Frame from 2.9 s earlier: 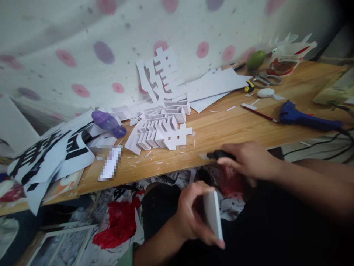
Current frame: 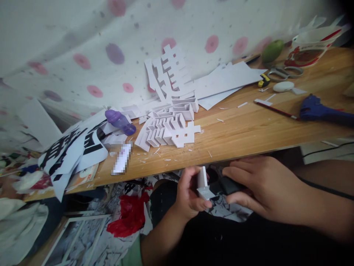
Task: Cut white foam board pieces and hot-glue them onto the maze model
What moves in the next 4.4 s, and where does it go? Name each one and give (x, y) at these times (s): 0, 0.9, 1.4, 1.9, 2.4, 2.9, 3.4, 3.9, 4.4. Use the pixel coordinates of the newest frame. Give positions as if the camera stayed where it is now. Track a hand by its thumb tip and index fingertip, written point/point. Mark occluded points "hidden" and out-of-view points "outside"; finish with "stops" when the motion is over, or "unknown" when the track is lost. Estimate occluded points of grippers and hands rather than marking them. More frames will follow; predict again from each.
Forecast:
black utility knife: (227, 185) (228, 173) (227, 186) (230, 190) (227, 178) (230, 157) (232, 155) (232, 163) (238, 132)
long white foam strip: (202, 181) (204, 184) (202, 181) (204, 184) (205, 186) (211, 200) (194, 192) (196, 176) (200, 188)
left hand: (210, 211)/(203, 172) (211, 211)/(204, 172) (210, 211)/(203, 173) (212, 214)/(206, 173) (212, 213)/(206, 173) (212, 230)/(211, 181) (164, 183)/(193, 166) (201, 196)/(194, 163) (199, 209)/(189, 166)
right hand: (226, 199)/(224, 180) (223, 182)/(229, 173) (225, 200)/(229, 187) (227, 199)/(231, 187) (225, 189)/(230, 178) (224, 166)/(235, 161) (227, 161)/(232, 157) (227, 173)/(230, 164) (236, 136)/(236, 131)

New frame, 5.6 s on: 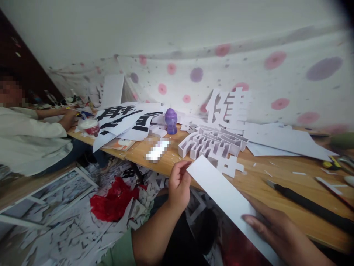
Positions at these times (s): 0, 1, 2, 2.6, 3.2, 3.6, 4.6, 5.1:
black utility knife: (310, 205) (310, 205) (310, 205) (310, 205) (310, 205) (310, 205) (294, 191) (316, 166)
long white foam strip: (235, 208) (276, 190) (277, 196) (280, 197) (294, 202) stops
left hand: (189, 171)/(188, 163) (209, 168)/(216, 165) (209, 171)/(216, 166) (211, 172)/(220, 161) (211, 174)/(225, 164) stops
right hand: (246, 216)/(234, 195) (284, 196)/(266, 176) (286, 200)/(262, 179) (283, 199)/(263, 179) (279, 197)/(262, 179) (276, 193)/(262, 178) (296, 195)/(309, 199) (306, 157)/(304, 144)

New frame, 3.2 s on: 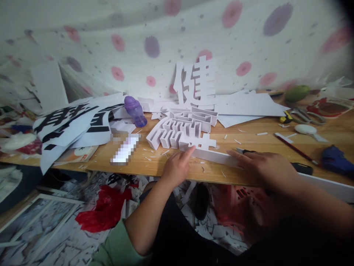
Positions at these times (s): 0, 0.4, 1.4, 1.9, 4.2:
black utility knife: (290, 166) (290, 166) (256, 155) (270, 129) (211, 117)
long white foam strip: (257, 166) (259, 165) (257, 166) (257, 166) (219, 152)
right hand: (246, 163)/(230, 152) (243, 161)/(231, 150) (259, 157)/(270, 157) (264, 120)/(261, 107) (193, 132)/(200, 135)

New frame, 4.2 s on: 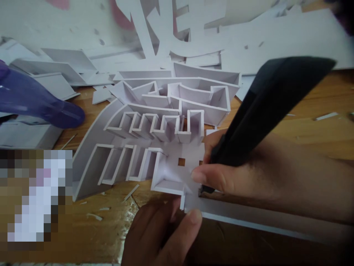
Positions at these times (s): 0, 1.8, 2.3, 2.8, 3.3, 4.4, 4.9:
left hand: (182, 240)/(195, 215) (169, 232)/(166, 197) (161, 229)/(175, 208) unknown
right hand: (192, 181)/(211, 176) (277, 246)/(244, 233) outside/(249, 257) unknown

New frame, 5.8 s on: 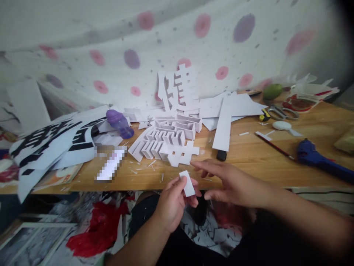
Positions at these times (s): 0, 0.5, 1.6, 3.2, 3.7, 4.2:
black utility knife: (222, 154) (222, 154) (222, 154) (221, 151) (228, 161) (240, 176)
small white foam piece: (187, 183) (194, 194) (201, 197) (173, 203) (170, 199) (174, 197)
left hand: (189, 176)/(195, 182) (185, 188)/(191, 185) (201, 187)/(200, 193) (170, 199)/(170, 205) (164, 196)/(169, 200) (172, 194)/(171, 197)
right hand: (206, 197)/(192, 165) (200, 194)/(197, 197) (223, 208)/(199, 185) (212, 152)/(218, 154) unknown

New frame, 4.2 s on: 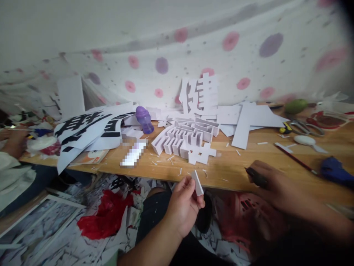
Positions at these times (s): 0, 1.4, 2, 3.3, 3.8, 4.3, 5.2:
black utility knife: (258, 178) (233, 201) (234, 191) (254, 161) stops
small white foam piece: (197, 183) (210, 188) (213, 196) (223, 199) (206, 182) (193, 169) (193, 165)
blue hot glue gun: (337, 171) (337, 171) (337, 171) hidden (291, 173) (236, 180) (232, 173)
left hand: (198, 179)/(194, 184) (211, 183)/(205, 191) (213, 187)/(208, 195) (224, 194)/(216, 184) unknown
right hand: (254, 185)/(254, 185) (229, 213)/(234, 199) (231, 202)/(235, 192) unknown

